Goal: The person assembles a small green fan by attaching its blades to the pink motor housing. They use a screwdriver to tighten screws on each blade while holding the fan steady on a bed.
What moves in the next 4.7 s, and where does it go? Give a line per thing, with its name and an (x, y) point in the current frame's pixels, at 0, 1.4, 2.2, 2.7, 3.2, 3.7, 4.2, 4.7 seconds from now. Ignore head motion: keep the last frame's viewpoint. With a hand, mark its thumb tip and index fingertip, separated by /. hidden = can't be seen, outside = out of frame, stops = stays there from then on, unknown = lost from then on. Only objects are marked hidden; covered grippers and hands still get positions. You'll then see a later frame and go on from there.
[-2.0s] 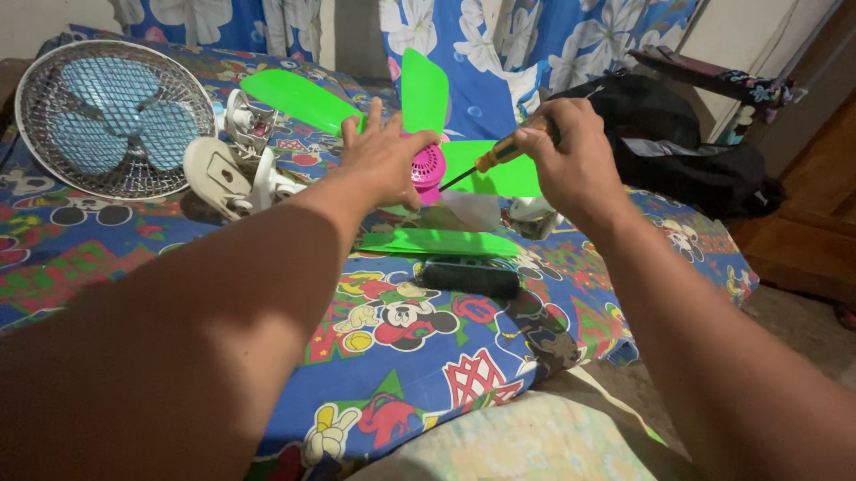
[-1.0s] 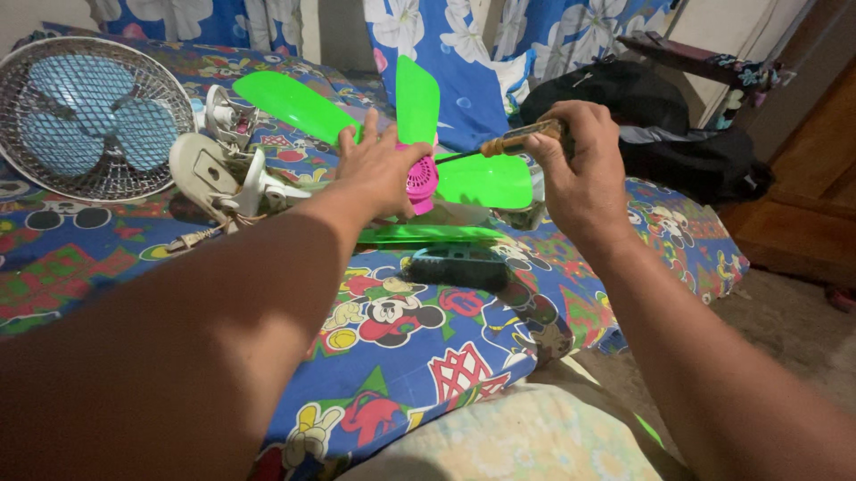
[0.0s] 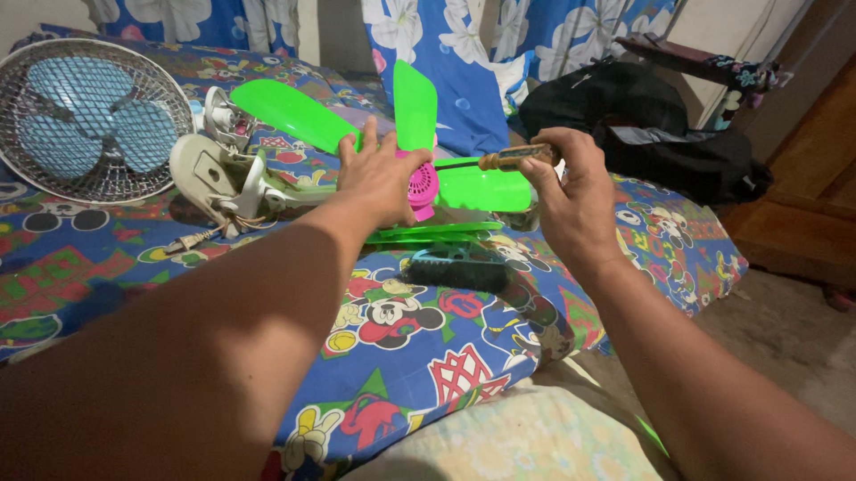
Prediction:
orange and black screwdriver: (500, 160) (493, 197) (494, 192) (492, 191) (493, 186) (490, 188) stops
right hand: (524, 165)/(539, 141) (495, 213)/(497, 191) (498, 210)/(495, 188) (497, 214)/(490, 187) (497, 205)/(490, 185) (492, 209)/(483, 187) (486, 205)/(480, 185) (485, 208)/(478, 188)

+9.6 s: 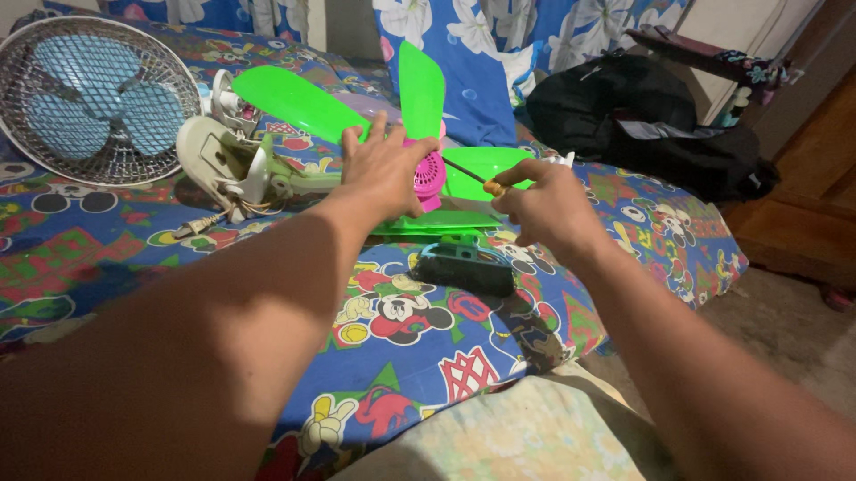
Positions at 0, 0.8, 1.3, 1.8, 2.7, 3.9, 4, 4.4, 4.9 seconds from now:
orange and black screwdriver: (495, 188) (499, 196) (493, 192) (491, 194) (478, 238) (490, 246) (495, 247) (510, 251) (527, 251)
right hand: (497, 202)/(496, 190) (508, 201)/(501, 196) (489, 197)/(490, 195) (495, 202)/(486, 196) (488, 259)/(480, 235) (513, 258)/(507, 250) (514, 259)/(513, 251) (512, 256)/(529, 260) (522, 257)/(547, 260)

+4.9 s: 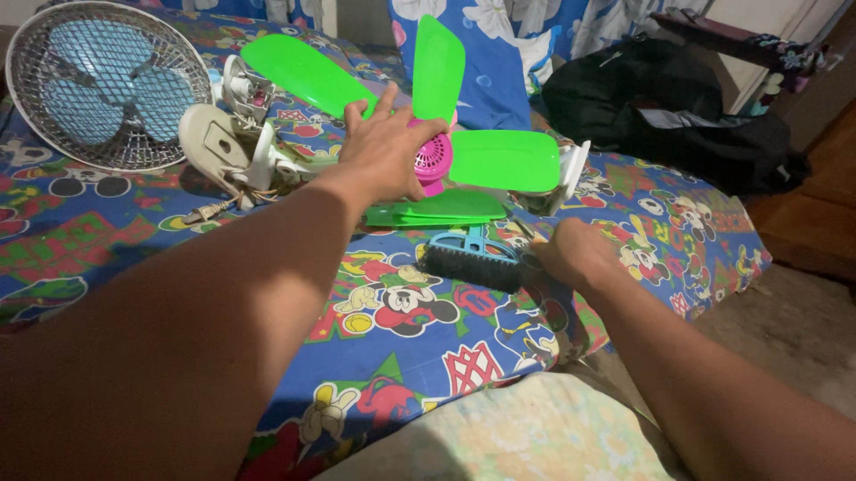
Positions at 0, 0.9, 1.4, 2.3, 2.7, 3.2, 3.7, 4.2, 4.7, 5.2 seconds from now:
orange and black screwdriver: (538, 239) (508, 236) (502, 238) stops
right hand: (533, 245)/(558, 249) (515, 243)/(514, 235) (508, 240)/(507, 238) (492, 198)/(502, 159) (468, 205)/(480, 121) (466, 203)/(469, 126) (465, 206)/(468, 128) (465, 207)/(459, 132) stops

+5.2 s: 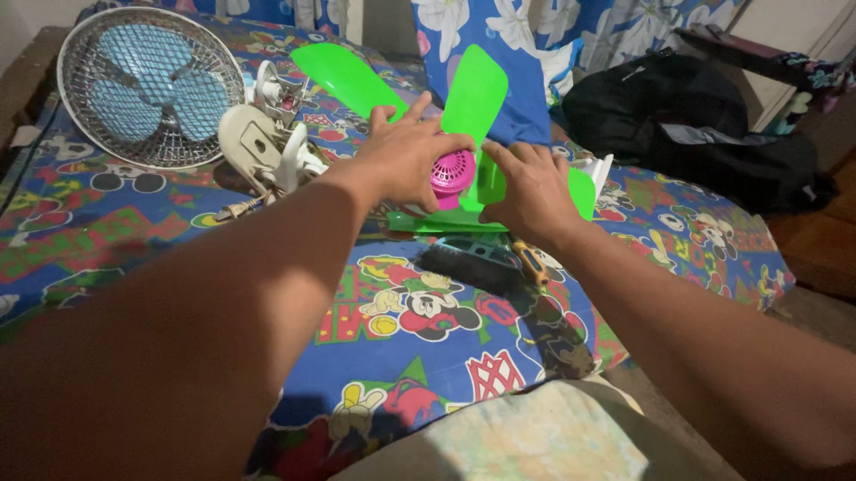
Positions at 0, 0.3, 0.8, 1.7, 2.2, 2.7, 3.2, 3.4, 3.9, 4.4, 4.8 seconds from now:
left hand: (437, 214)/(470, 146) (437, 214)/(470, 146) (434, 213)/(470, 145) (431, 209)/(465, 136) (445, 232)/(468, 134) (449, 219)/(463, 123) (443, 213)/(461, 126) stops
right hand: (487, 221)/(485, 148) (488, 221)/(486, 147) (486, 221)/(487, 147) (484, 203)/(479, 138) (481, 202)/(480, 134) (485, 194)/(480, 129) (482, 205)/(478, 135) (482, 203)/(478, 135) (483, 200)/(477, 134) (482, 205)/(478, 137) (484, 197)/(477, 131)

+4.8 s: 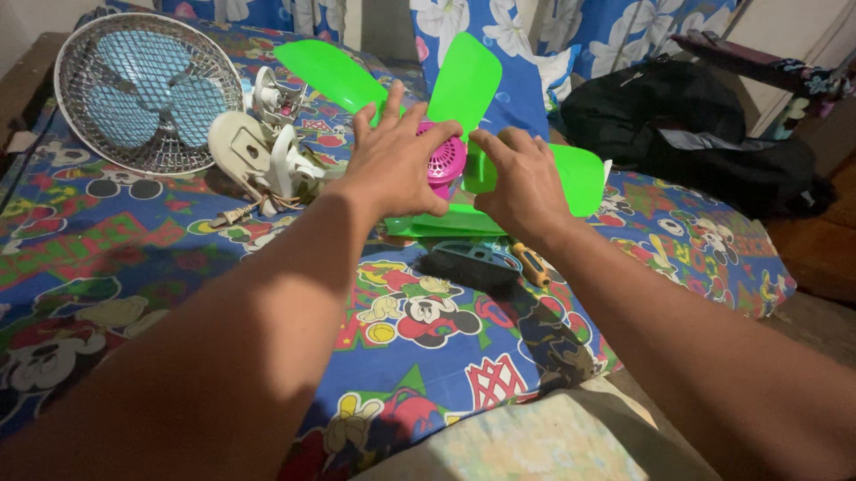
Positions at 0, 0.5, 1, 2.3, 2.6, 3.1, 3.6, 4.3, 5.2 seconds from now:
right hand: (480, 200)/(472, 133) (476, 211)/(474, 142) (477, 210)/(473, 141) (480, 215)/(483, 145) (479, 212)/(481, 145) (469, 216)/(480, 144) (475, 215)/(479, 150) (469, 214)/(474, 155) (468, 208)/(468, 149)

